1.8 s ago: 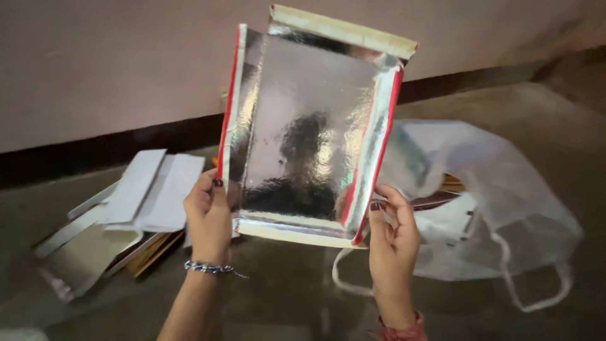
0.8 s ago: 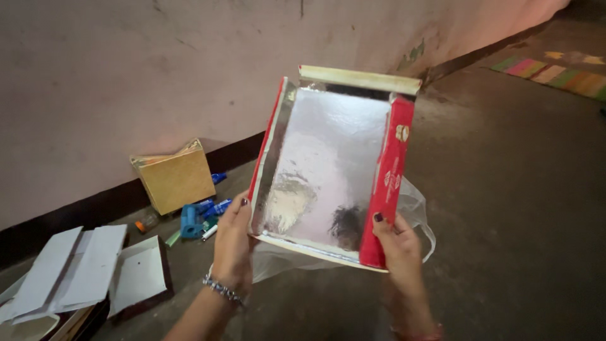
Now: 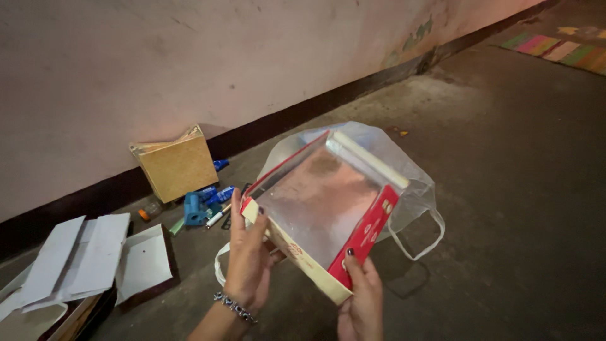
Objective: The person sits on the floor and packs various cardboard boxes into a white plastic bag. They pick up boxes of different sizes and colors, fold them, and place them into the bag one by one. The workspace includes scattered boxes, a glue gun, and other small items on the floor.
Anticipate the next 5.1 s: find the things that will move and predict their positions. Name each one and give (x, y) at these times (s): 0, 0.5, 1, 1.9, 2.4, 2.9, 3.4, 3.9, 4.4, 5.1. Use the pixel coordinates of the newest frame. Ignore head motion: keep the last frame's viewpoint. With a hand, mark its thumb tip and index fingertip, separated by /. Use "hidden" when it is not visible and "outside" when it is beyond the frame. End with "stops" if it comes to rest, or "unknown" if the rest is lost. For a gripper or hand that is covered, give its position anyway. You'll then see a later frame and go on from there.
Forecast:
red and cream foil-lined box: (320, 208) (323, 216) (319, 204) (334, 206) (370, 192) (429, 209) (394, 249) (344, 207) (382, 159) (310, 169)
white plastic bag: (355, 180) (355, 180) (355, 180) (355, 180) (355, 180) (355, 180) (322, 189) (342, 179) (313, 175) (308, 167)
left hand: (263, 210)/(243, 189) (276, 229)/(256, 214) (256, 225)/(252, 214) (289, 237)/(294, 223) (306, 243)/(294, 205) (291, 257)/(285, 237) (255, 231)/(235, 196) (259, 191)/(258, 199) (206, 157)/(215, 164) (240, 186)/(260, 162)
right hand: (352, 257)/(347, 246) (372, 266)/(348, 250) (340, 272)/(351, 244) (369, 269)/(370, 252) (390, 274)/(383, 257) (432, 282)/(441, 270) (439, 290)/(441, 281) (396, 204)/(395, 203) (425, 161)/(421, 160) (301, 172)/(306, 173)

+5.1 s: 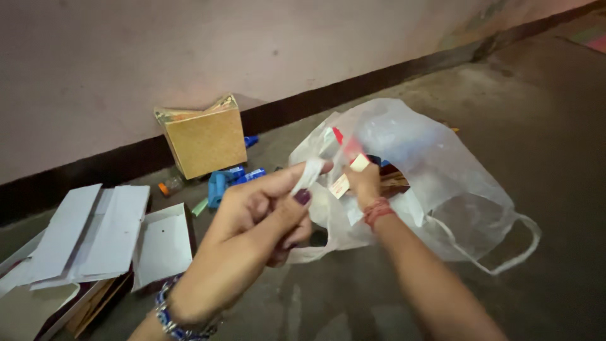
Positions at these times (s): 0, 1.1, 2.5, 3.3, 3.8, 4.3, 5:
red and cream foil-lined box: (348, 161) (313, 155) stops
maroon box with white interior: (163, 246) (163, 246) (150, 250) (202, 303) (233, 329) (201, 323) (126, 281)
white plastic bag: (402, 180) (387, 193) (355, 187) (370, 183) (394, 180) stops
left hand: (302, 197)/(327, 162) (215, 199)/(237, 207) (125, 294)/(118, 288) (240, 330)/(239, 313) (188, 311)/(180, 311) (145, 311)/(146, 317) (54, 259)/(56, 258)
right hand: (342, 165)/(346, 166) (375, 195)/(372, 191) (213, 291)/(207, 288) (261, 305)/(256, 302) (283, 311)/(288, 292) (247, 322)/(252, 292) outside/(212, 229)

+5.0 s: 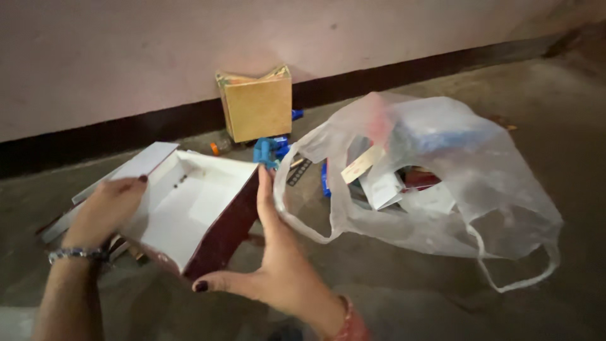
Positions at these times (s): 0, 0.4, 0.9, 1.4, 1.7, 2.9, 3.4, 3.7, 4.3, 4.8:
maroon box with white interior: (194, 210) (318, 193) outside (582, 294) (473, 220) (399, 173) (399, 174) (401, 179) stops
white plastic bag: (431, 175) (431, 175) (393, 180) (406, 164) (415, 177) (434, 199) (412, 195) (416, 191) (427, 193) (435, 186)
left hand: (142, 184)/(141, 185) (242, 110)/(244, 122) (389, 112)/(352, 122) (350, 228)/(349, 220) (345, 250)/(345, 243) (410, 98)/(426, 105) (364, 143)/(353, 145) (331, 158)/(319, 157) (332, 235)/(311, 196) (346, 227)/(343, 211)
right hand: (214, 290)/(271, 174) (365, 212)/(394, 142) (591, 238)/outside (502, 284)/(514, 238) (455, 231)/(456, 198) (395, 193)/(400, 161) (388, 215)/(408, 185) (392, 232)/(404, 207) (404, 242)/(421, 232) (376, 277)/(393, 244)

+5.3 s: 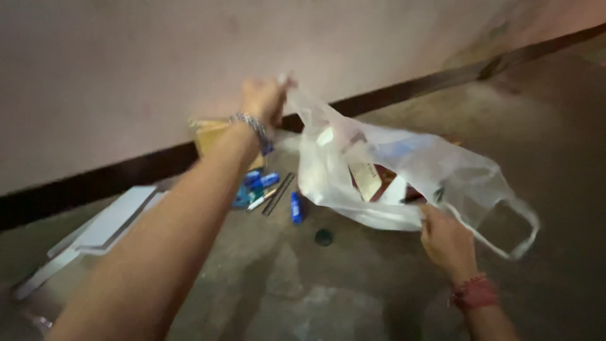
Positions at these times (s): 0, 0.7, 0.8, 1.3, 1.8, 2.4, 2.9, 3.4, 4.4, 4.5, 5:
red and cream foil-lined box: (327, 147) (340, 188) (325, 198) (317, 180) (317, 180) (319, 193) (367, 174) stops
maroon box with white interior: (369, 178) (369, 178) (368, 219) (396, 220) (369, 234) (425, 247) stops
white plastic bag: (398, 175) (436, 225) (404, 217) (370, 210) (362, 210) (368, 216) (373, 227) (386, 241) (406, 237) (405, 237) (397, 232)
left hand: (288, 83)/(290, 91) (317, 55)/(352, 85) (244, 114)/(293, 122) (191, 133)/(226, 135) (199, 131)/(228, 131) (150, 111)/(198, 110) (224, 155)/(215, 106) (297, 239)/(241, 192) (314, 211)/(318, 200) (314, 213)/(308, 202) (319, 216)/(326, 191)
right hand: (426, 221)/(422, 207) (340, 235)/(347, 206) (334, 239)/(330, 198) (424, 233)/(426, 232) (371, 221)/(375, 199) (322, 246)/(302, 222) (330, 201)/(338, 182) (345, 244)/(344, 201) (383, 196)/(408, 177) (383, 209)/(412, 190) (348, 213)/(351, 208)

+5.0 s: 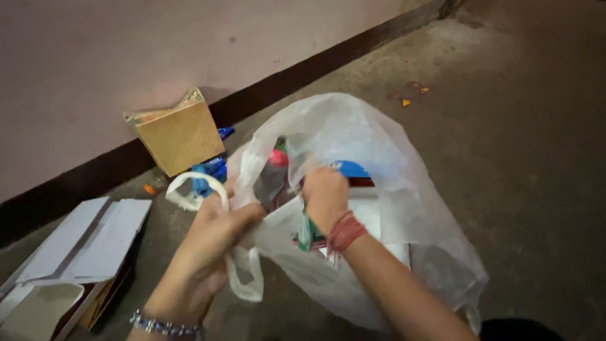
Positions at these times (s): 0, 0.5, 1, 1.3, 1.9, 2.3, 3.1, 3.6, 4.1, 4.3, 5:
maroon box with white interior: (374, 223) (374, 223) (374, 223) (369, 250) (384, 152) (347, 128) (341, 164) (337, 150) (341, 170) hidden hidden
white plastic bag: (360, 204) (350, 209) (356, 204) (351, 220) (360, 198) (348, 190) (342, 196) (342, 197) (349, 198) (349, 197) (352, 210)
folded white cardboard piece: (282, 206) (282, 206) (282, 206) (282, 206) (282, 206) (282, 206) (282, 206) (282, 206) (282, 206) (282, 206) (286, 227)
left hand: (263, 211)/(269, 178) (259, 214)/(259, 182) (247, 208)/(251, 181) (277, 220)/(283, 197) (256, 212)/(263, 185) (253, 216)/(266, 175) (252, 212)/(259, 181) (253, 215)/(260, 182) (256, 215)/(259, 183) (254, 215)/(255, 181) (272, 234)/(270, 197)
right hand: (311, 189)/(312, 183) (297, 196)/(298, 191) (392, 189)/(392, 181) (366, 219)/(370, 206) (403, 138)/(402, 136) (389, 126)/(386, 120) (381, 154)/(379, 157) (391, 143)/(384, 142) (346, 170)/(358, 169) (341, 181)/(351, 177) (295, 246)/(304, 174)

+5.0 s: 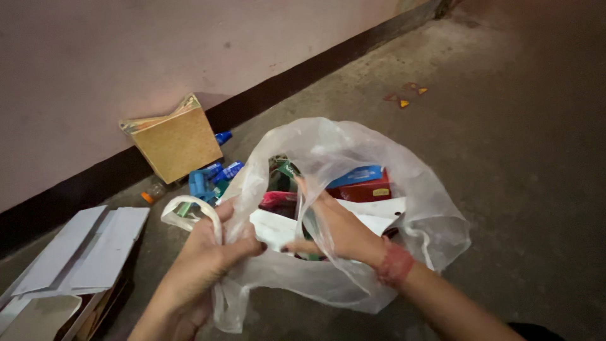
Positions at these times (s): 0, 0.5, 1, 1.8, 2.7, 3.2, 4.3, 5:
white plastic bag: (346, 213) (333, 206) (338, 205) (335, 209) (326, 213) (322, 204) (341, 197) (339, 181)
folded white cardboard piece: (276, 230) (291, 212) (285, 202) (274, 185) stops
left hand: (264, 238)/(263, 200) (249, 238)/(250, 196) (239, 237)/(241, 191) (225, 215)/(193, 174) (399, 252)/(402, 246) (387, 232)/(398, 230) (322, 242)/(368, 221) (333, 224)/(373, 204)
right hand: (289, 250)/(299, 177) (302, 192)/(300, 172) (263, 170)/(264, 164) (394, 224)/(385, 189) (460, 272)/(449, 260) (497, 301)/(485, 289) (483, 276)/(492, 264) (491, 259)/(494, 248)

